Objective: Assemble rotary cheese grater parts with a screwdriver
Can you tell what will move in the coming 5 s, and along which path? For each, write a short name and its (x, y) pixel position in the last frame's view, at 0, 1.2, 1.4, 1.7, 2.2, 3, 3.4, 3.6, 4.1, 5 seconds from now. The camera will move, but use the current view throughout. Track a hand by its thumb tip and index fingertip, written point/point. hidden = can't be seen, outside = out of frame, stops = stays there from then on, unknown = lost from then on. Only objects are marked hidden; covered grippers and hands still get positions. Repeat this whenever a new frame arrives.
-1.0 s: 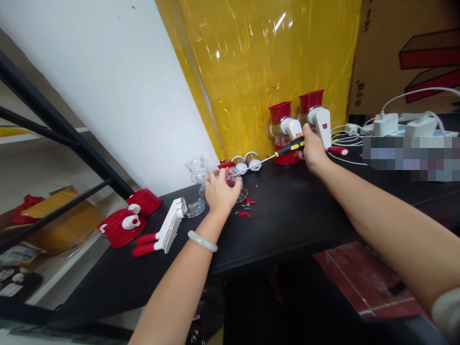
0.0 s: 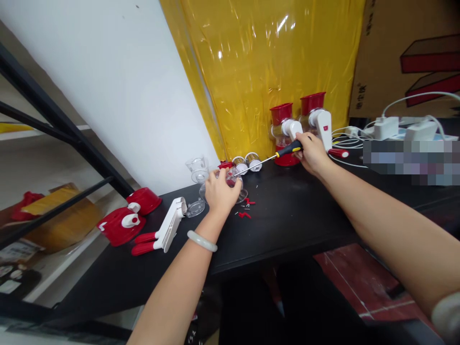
black and yellow screwdriver: (280, 153) (278, 154) (278, 154) (278, 154) (279, 155) (263, 155) (251, 177) (250, 176) (256, 176) (258, 173)
clear plastic grater housing: (227, 184) (227, 185) (226, 184) (226, 185) (226, 185) (172, 147) (182, 85) (185, 79) (185, 110) (189, 120)
left hand: (236, 180)/(228, 170) (236, 180)/(228, 170) (236, 180)/(227, 170) (236, 180)/(227, 170) (236, 179)/(227, 170) (203, 155)/(199, 134) (212, 125)/(228, 99) (209, 119)/(226, 97) (206, 137)/(217, 121) (215, 135)/(219, 115)

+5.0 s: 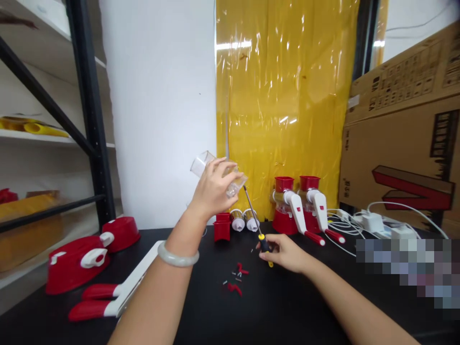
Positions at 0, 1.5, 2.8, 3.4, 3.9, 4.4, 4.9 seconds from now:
black and yellow screwdriver: (262, 238) (264, 236) (262, 240) (261, 239) (268, 241) (272, 242) (273, 243)
clear plastic grater housing: (217, 174) (215, 177) (237, 171) (250, 166) (259, 163) (263, 163) (264, 162)
left hand: (234, 191)/(243, 177) (232, 195)/(240, 183) (246, 192)/(259, 187) (256, 189)/(272, 184) (263, 190)/(279, 185) (266, 190)/(283, 186) (266, 190)/(284, 186)
right hand: (260, 258)/(258, 253) (265, 251)/(267, 250) (256, 254)/(261, 251) (261, 253)/(258, 238) (268, 251)/(261, 222) (269, 250)/(260, 225) (270, 258)/(262, 224)

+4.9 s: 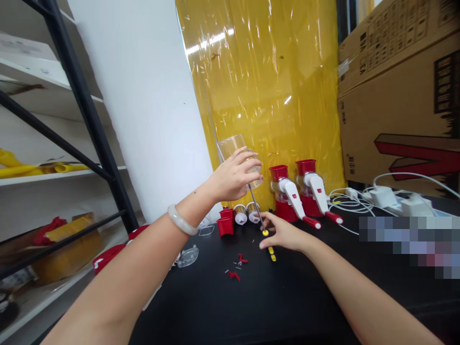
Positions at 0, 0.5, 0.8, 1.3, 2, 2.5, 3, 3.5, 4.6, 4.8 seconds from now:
black and yellow screwdriver: (265, 233) (266, 235) (266, 236) (266, 235) (260, 235) (257, 235) (256, 236) (258, 239) (262, 235) (269, 216)
clear plastic grater housing: (239, 161) (240, 161) (240, 161) (239, 162) (241, 160) (238, 163) (237, 163) (235, 164) (213, 173) (196, 191)
left hand: (246, 186)/(261, 180) (246, 185)/(261, 179) (246, 185)/(261, 180) (246, 185)/(261, 180) (248, 185)/(263, 179) (244, 185)/(260, 179) (242, 186)/(258, 180) (241, 187)/(257, 181) (226, 193)/(237, 181) (217, 201)/(220, 188)
right hand: (260, 247)/(255, 217) (265, 249)/(257, 217) (264, 245)/(255, 233) (263, 245)/(258, 238) (256, 242)/(248, 234) (254, 248)/(247, 231) (258, 257)/(248, 232) (260, 264)/(251, 234) (264, 255)/(261, 249) (271, 227)/(272, 225)

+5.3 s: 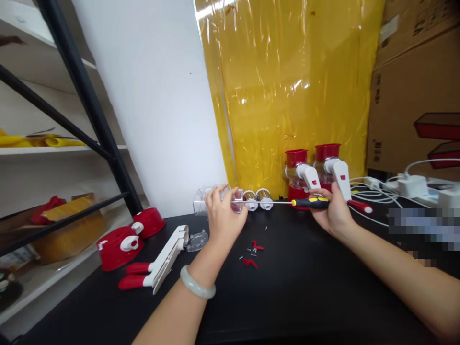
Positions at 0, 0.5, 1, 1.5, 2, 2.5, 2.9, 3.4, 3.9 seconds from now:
clear plastic grater housing: (218, 200) (229, 211) (233, 214) (233, 219) stops
left hand: (240, 204)/(239, 190) (243, 208)/(239, 197) (246, 211)/(241, 199) (246, 210)/(243, 202) (249, 213)/(247, 200) stops
right hand: (333, 180)/(315, 192) (315, 190)/(316, 186) (317, 191)/(318, 185) (318, 189)/(316, 188) (320, 187)/(318, 189) (319, 183)/(319, 191) stops

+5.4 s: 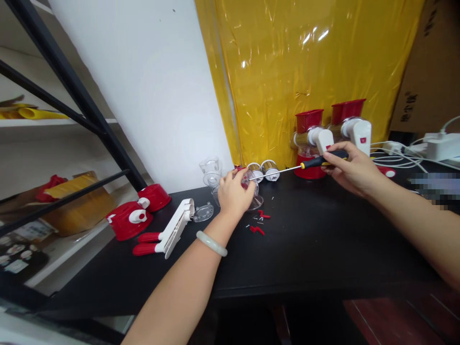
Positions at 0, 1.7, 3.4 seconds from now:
black and yellow screwdriver: (304, 165) (312, 173) (327, 179)
clear plastic grater housing: (239, 190) (238, 186) (178, 167)
left hand: (250, 182)/(248, 169) (246, 181)/(251, 172) (190, 175)/(165, 173)
right hand: (323, 156)/(331, 151) (326, 158)/(332, 155) (344, 163)/(351, 162)

